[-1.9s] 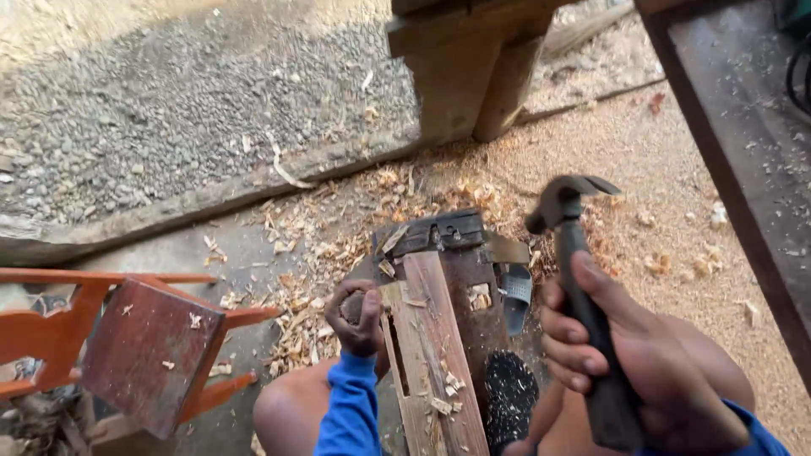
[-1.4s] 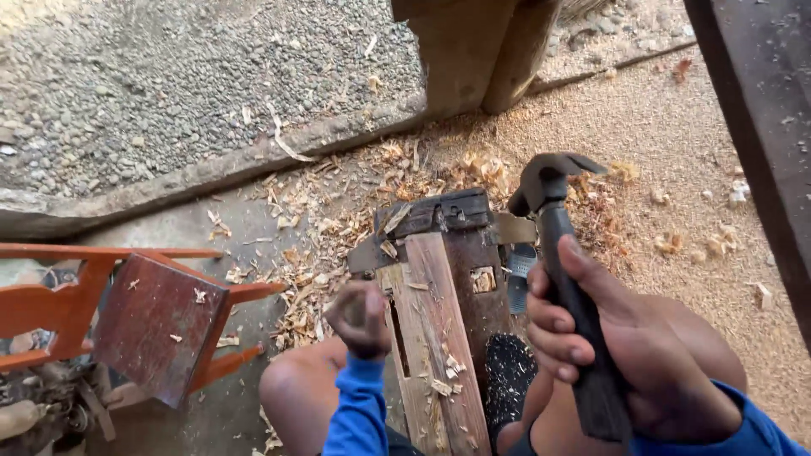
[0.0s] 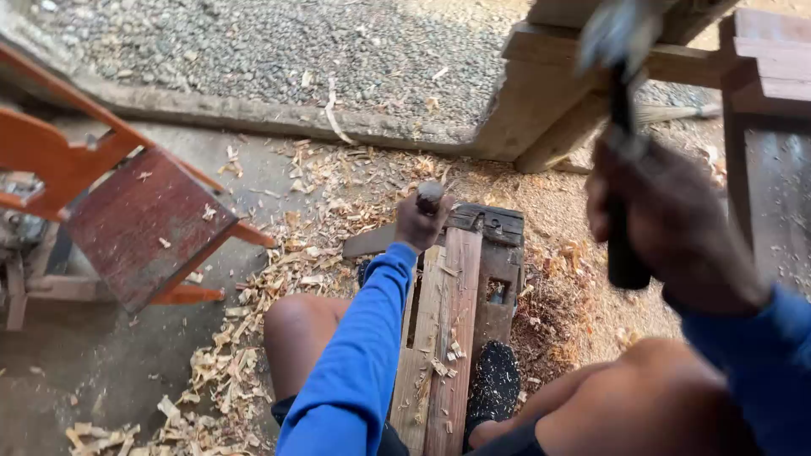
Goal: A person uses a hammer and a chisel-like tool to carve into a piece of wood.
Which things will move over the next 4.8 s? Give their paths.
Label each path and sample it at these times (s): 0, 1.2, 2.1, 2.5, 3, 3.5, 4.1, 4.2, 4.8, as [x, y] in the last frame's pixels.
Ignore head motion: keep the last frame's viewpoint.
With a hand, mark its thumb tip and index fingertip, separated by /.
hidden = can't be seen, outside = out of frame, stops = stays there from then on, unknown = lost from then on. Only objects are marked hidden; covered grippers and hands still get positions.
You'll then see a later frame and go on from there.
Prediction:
claw hammer with black handle: [622, 139] [496, 172] [497, 182] [491, 185] [490, 176] [511, 123] [531, 107] [508, 132] [483, 191]
wooden-handled chisel: [427, 213] [410, 225] [372, 267] [380, 270] [408, 194] [428, 202] [433, 210] stops
left hand: [453, 201]/[446, 201] [432, 204]/[426, 211] [424, 282]/[419, 264] [417, 290]/[418, 277] [435, 163]/[427, 176] [455, 169]/[448, 180] [458, 179]/[451, 191] [458, 180]/[452, 194] [454, 194]/[447, 202]
right hand: [602, 146]/[593, 176] [480, 175]/[491, 194] [482, 177]/[492, 202] [472, 182]/[485, 205] [475, 175]/[487, 197] [496, 120]/[500, 143] [517, 93]/[513, 108] [492, 148]/[499, 159] [476, 183]/[486, 199]

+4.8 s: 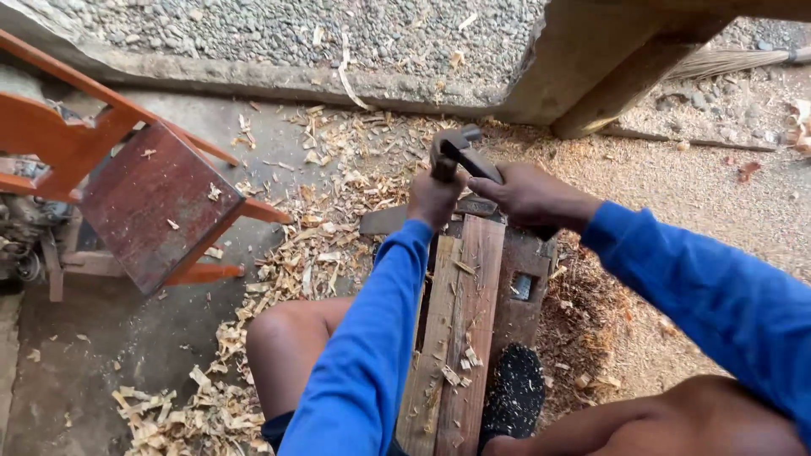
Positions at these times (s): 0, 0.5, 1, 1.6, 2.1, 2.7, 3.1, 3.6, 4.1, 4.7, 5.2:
claw hammer with black handle: [492, 175] [526, 154] [527, 153] [524, 146] [513, 146] [505, 175] [527, 173] [534, 183] [539, 184] [538, 195] [556, 205]
wooden-handled chisel: [438, 194] [418, 317] [435, 180] [429, 195] [427, 207] [432, 217] [408, 289] [365, 294] [374, 299] [378, 289] [359, 224]
left hand: [462, 172]/[455, 180] [454, 311]/[436, 318] [455, 159]/[450, 174] [461, 165]/[450, 169] [457, 183]/[449, 194] [456, 203]/[449, 209] [435, 279]/[424, 279] [411, 316]/[415, 297] [422, 313]/[418, 302] [419, 316]/[422, 294] [397, 240]/[403, 229]
right hand: [483, 166]/[496, 184] [508, 155]/[523, 181] [509, 157]/[522, 184] [511, 134]/[515, 162] [504, 154]/[512, 173] [491, 182]/[505, 203] [512, 170]/[523, 198] [517, 181]/[531, 208] [522, 185]/[535, 213] [518, 194]/[534, 222] [536, 199]/[546, 229]

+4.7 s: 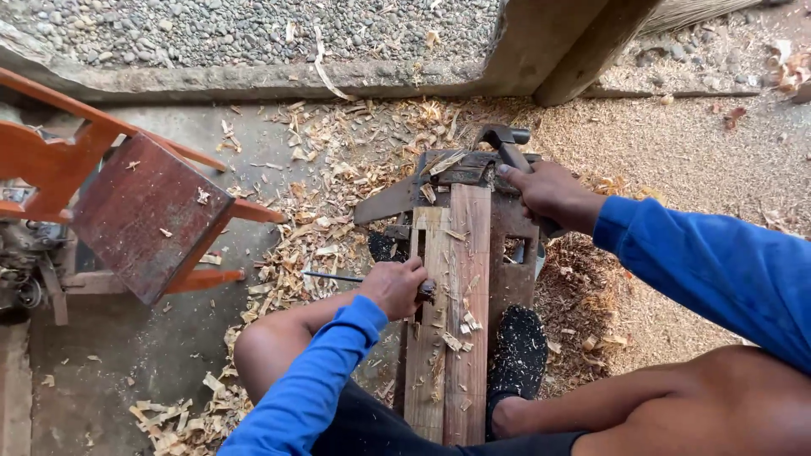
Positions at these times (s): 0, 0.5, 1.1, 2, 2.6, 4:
claw hammer with black handle: [521, 170] [540, 178] [568, 207] [477, 431] [444, 445] [446, 384]
wooden-handled chisel: [374, 281] [345, 212] [389, 350] [423, 357] [420, 346] [421, 325]
left hand: [417, 304]/[418, 282] [385, 225]/[389, 212] [428, 349]/[405, 339] [450, 387]/[443, 381] [444, 374]/[438, 368] [435, 352]/[440, 348]
right hand: [501, 170]/[520, 197] [520, 174]/[533, 204] [552, 208]/[574, 235] [489, 449]/[491, 428] [475, 440]/[478, 425] [469, 399]/[475, 388]

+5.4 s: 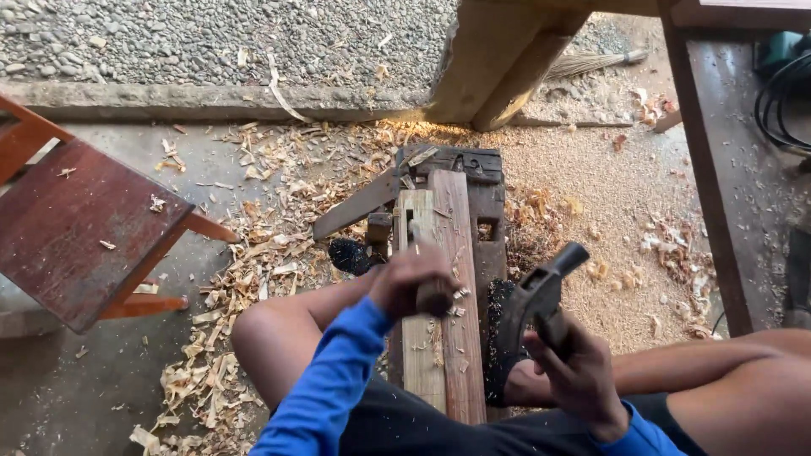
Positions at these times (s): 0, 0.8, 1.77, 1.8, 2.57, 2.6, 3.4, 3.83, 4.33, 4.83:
claw hammer with black handle: [547, 319] [507, 418] [460, 383] [462, 406] [471, 426] [474, 413] [572, 296] [558, 284] [644, 253] [584, 260]
wooden-handled chisel: [427, 276] [431, 310] [425, 301] [424, 301] [421, 299] [421, 298] [385, 181] [397, 170] [432, 192] [429, 241]
left hand: [458, 290]/[452, 279] [458, 328]/[454, 325] [448, 322]/[451, 316] [448, 322]/[451, 316] [434, 318]/[444, 311] [435, 318]/[444, 311] [424, 177]/[396, 160] [432, 163]/[415, 161] [470, 195]/[450, 173] [455, 240]/[434, 240]
right hand: [528, 340]/[533, 338] [506, 420]/[507, 381] [480, 384]/[488, 361] [484, 389]/[483, 366] [481, 387]/[471, 370] [482, 386]/[473, 372] [559, 315]/[577, 311] [551, 299]/[555, 316] [625, 258]/[588, 248] [574, 277]/[599, 276]

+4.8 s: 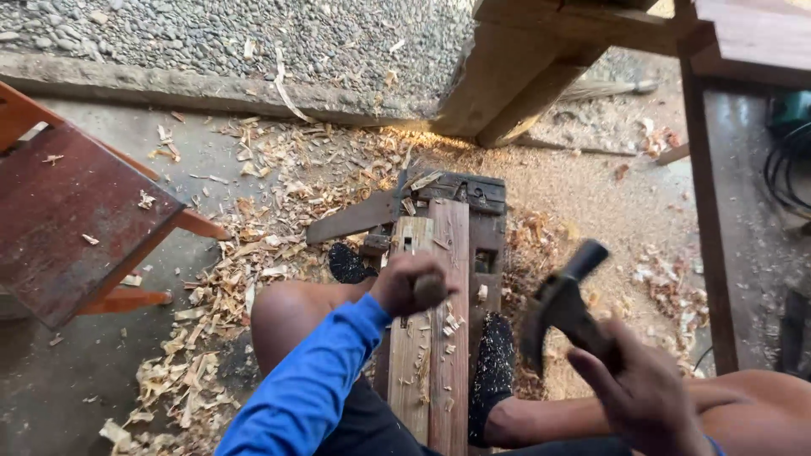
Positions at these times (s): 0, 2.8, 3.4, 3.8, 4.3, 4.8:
claw hammer with black handle: [583, 329] hidden [632, 293] [608, 316] [577, 336] [505, 384]
wooden-handled chisel: [423, 286] [400, 157] [435, 219] [406, 279] [423, 302] [422, 335]
left hand: [451, 288]/[429, 284] [425, 149]/[419, 159] [458, 228]/[455, 212] [445, 276]/[430, 282] [454, 311]/[436, 312] [447, 345]/[439, 336]

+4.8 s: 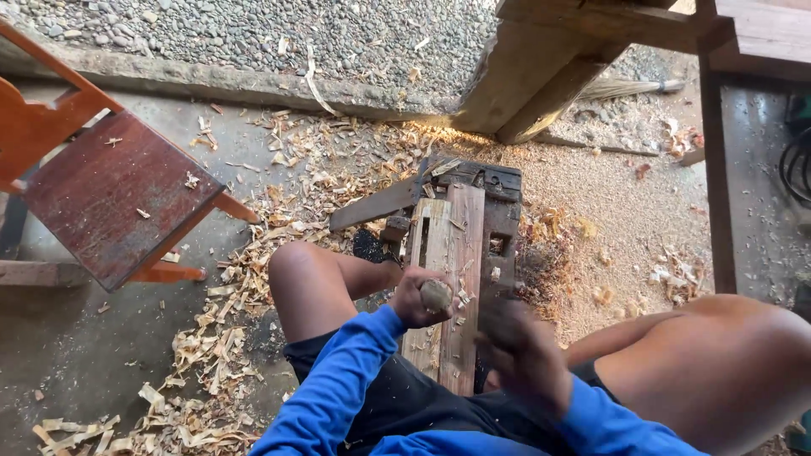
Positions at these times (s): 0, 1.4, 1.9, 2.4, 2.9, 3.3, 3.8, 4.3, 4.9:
claw hammer with black handle: [509, 339] [539, 301] [535, 293] [600, 130] [546, 114] [528, 122] [499, 144] [587, 228] [559, 235]
wooden-handled chisel: [432, 298] [443, 225] [451, 228] [436, 217] [434, 219] [433, 223] [435, 222] [412, 218] [439, 207]
left hand: [456, 308]/[448, 299] [476, 222]/[464, 226] [481, 224]/[468, 220] [467, 197]/[458, 199] [460, 195]/[454, 201] [458, 201]/[451, 208] [460, 207]/[454, 216] [435, 207]/[436, 215] [474, 184]/[467, 191]
right hand: [470, 334]/[490, 322] [526, 320]/[521, 328] [527, 315]/[521, 315] [554, 170]/[547, 149] [507, 165]/[519, 148] [499, 111]/[505, 121] [482, 162]/[493, 177] [571, 243]/[583, 257] [546, 249]/[559, 259]

